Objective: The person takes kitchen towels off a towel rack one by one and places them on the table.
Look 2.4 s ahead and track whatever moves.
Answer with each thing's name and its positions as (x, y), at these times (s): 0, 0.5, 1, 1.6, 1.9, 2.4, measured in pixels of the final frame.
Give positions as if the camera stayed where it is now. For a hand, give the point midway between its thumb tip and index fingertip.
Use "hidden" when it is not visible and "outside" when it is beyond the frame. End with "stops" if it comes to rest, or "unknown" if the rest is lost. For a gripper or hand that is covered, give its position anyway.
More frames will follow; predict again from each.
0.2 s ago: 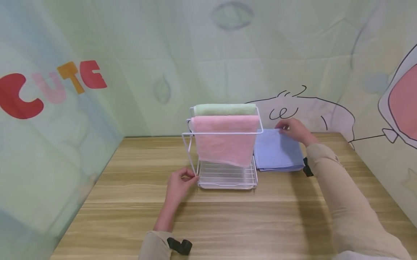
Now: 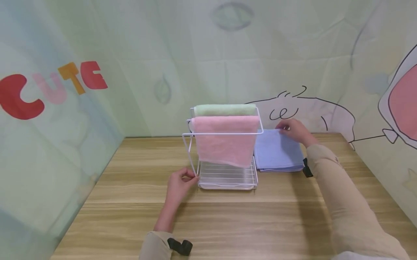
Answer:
right hand: (269, 130) (270, 130) (269, 125) (271, 117) (270, 110) unknown

